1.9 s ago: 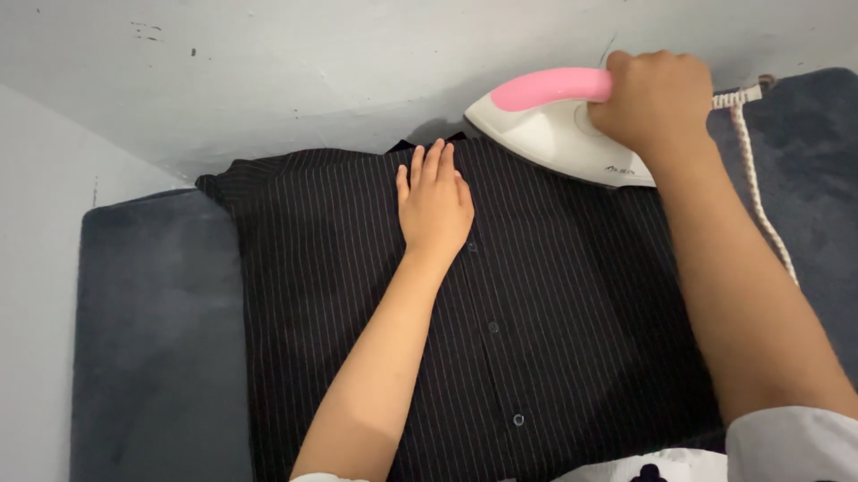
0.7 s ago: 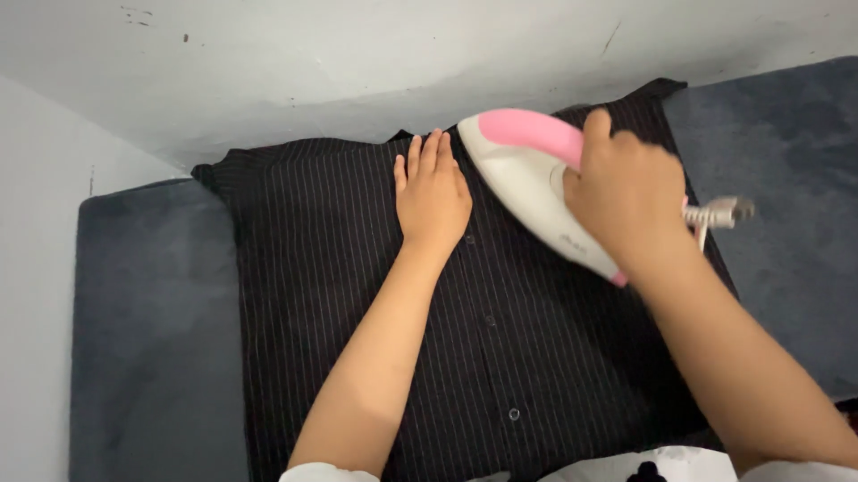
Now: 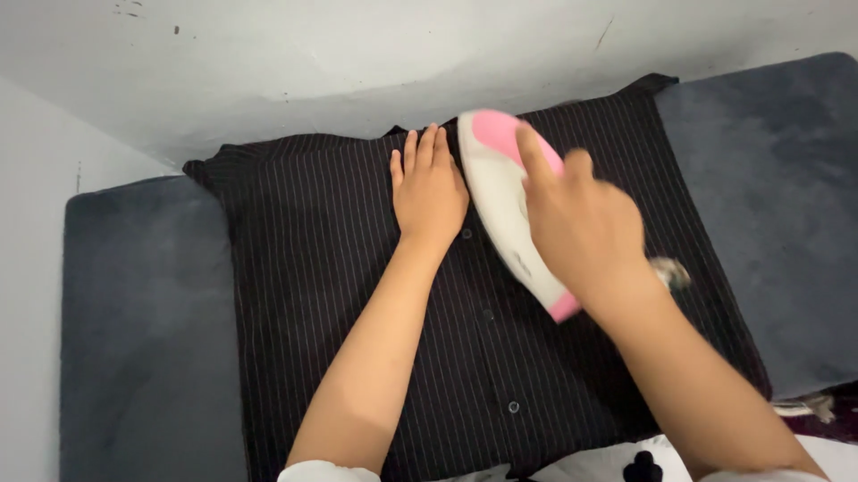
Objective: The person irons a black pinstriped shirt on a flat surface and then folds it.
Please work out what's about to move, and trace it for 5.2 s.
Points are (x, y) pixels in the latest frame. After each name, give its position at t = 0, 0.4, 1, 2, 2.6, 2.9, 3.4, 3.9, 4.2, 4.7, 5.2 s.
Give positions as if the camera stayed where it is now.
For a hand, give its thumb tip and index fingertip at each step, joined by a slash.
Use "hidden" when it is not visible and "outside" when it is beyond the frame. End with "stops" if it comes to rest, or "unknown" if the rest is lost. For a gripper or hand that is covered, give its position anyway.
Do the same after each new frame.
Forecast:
white and pink iron: (534, 212) (549, 270) (520, 194) (648, 375) (772, 282) (742, 189) (665, 128) (684, 136) (620, 106) (614, 153) (565, 117)
right hand: (528, 189)/(527, 129) (547, 256)/(541, 198) (516, 164)/(515, 107) (661, 400)/(640, 335) (793, 260)/(828, 219) (764, 173)/(806, 162) (679, 102)/(705, 93) (711, 110)/(721, 102) (639, 72)/(659, 66) (626, 115)/(650, 120) (582, 87)/(597, 82)

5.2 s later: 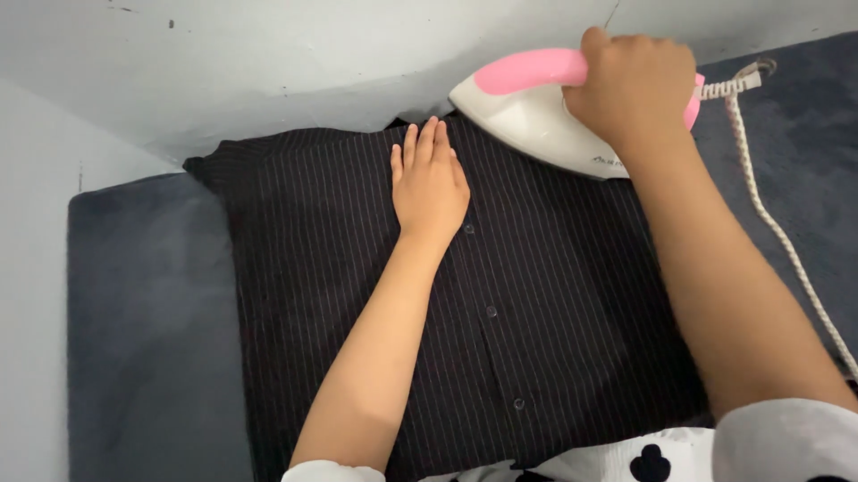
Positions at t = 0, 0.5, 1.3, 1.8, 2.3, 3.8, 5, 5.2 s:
white and pink iron: (574, 110) (609, 141) (604, 135) (583, 126) (576, 94) (597, 96) (606, 168) (628, 144)
right hand: (591, 79)/(606, 73) (623, 97)/(642, 95) (618, 96)/(638, 95) (602, 88)/(614, 86) (589, 63)/(603, 54) (613, 67)/(625, 60) (619, 130)/(643, 132) (639, 107)/(660, 110)

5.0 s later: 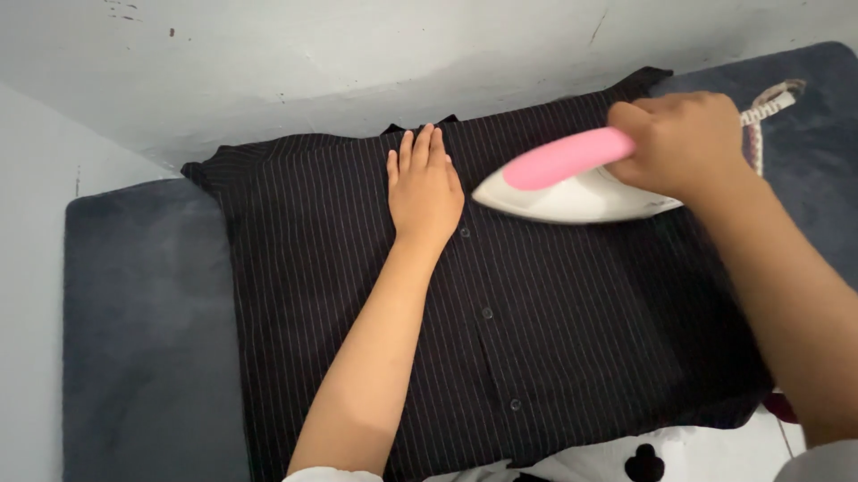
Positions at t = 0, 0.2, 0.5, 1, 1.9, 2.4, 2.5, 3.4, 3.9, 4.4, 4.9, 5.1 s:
white and pink iron: (601, 171) (622, 147) (610, 114) (626, 173) (645, 194) (686, 127) (671, 120) (605, 189) (551, 121) (527, 188) (548, 286) (539, 272)
right hand: (613, 134)/(636, 136) (633, 112)/(652, 114) (637, 83)/(648, 82) (639, 132)/(662, 139) (658, 159)/(686, 166) (716, 95)/(730, 91) (696, 87)/(714, 79) (615, 156)/(632, 158) (563, 84)/(580, 79) (534, 165)/(519, 99) (562, 283)/(541, 219) (554, 262)/(531, 201)

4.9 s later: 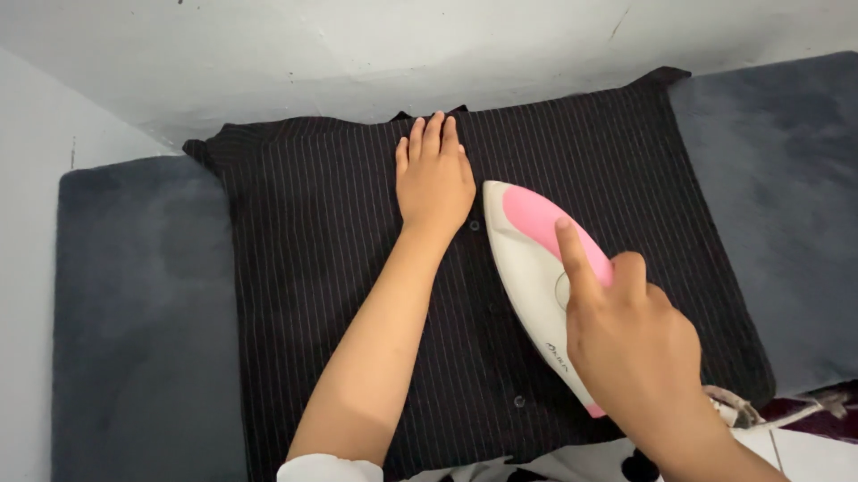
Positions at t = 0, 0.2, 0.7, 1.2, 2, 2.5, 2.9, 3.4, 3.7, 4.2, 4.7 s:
white and pink iron: (570, 292) (561, 277) (530, 153) (555, 136) (717, 159) (692, 116) (648, 106) (656, 198) (676, 256) (691, 255) (695, 118)
left hand: (459, 148)/(447, 119) (459, 148)/(446, 118) (459, 149)/(448, 117) (484, 151)/(464, 119) (490, 159)/(466, 118) stops
right hand: (584, 290)/(566, 223) (577, 268)/(557, 204) (535, 125)/(526, 58) (563, 103)/(552, 44) (751, 134)/(749, 85) (734, 96)/(744, 81) (681, 83)/(688, 66) (664, 167)/(696, 166) (683, 243)/(710, 234) (695, 240)/(719, 233) (722, 95)/(734, 87)

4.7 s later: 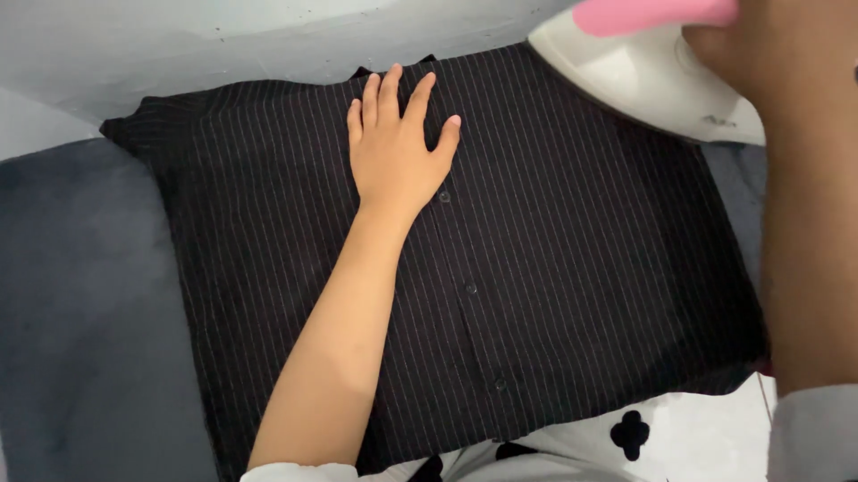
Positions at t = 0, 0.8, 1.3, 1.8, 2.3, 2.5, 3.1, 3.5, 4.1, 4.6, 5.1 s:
white and pink iron: (684, 60) (648, 183) (662, 254) (597, 130) (553, 100) (537, 88) (515, 185) (533, 268) (583, 339) (712, 314) (774, 305)
left hand: (454, 121)/(427, 75) (449, 118)/(426, 77) (447, 118)/(425, 78) (418, 107)/(402, 72) (419, 107)/(403, 72) (419, 108)/(403, 73) (418, 112)/(400, 78) stops
right hand: (714, 31)/(727, 21) (668, 144)/(703, 154) (675, 246)/(705, 240) (616, 88)/(644, 98) unknown

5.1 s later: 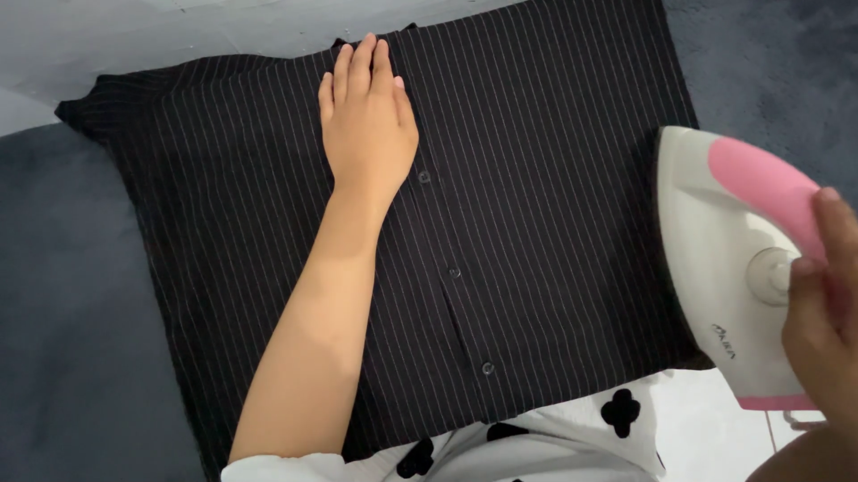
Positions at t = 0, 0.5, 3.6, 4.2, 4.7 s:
white and pink iron: (757, 268) (769, 214) hidden (496, 180) (518, 275)
right hand: (799, 264)/(813, 202) (818, 195)/(828, 125) unknown

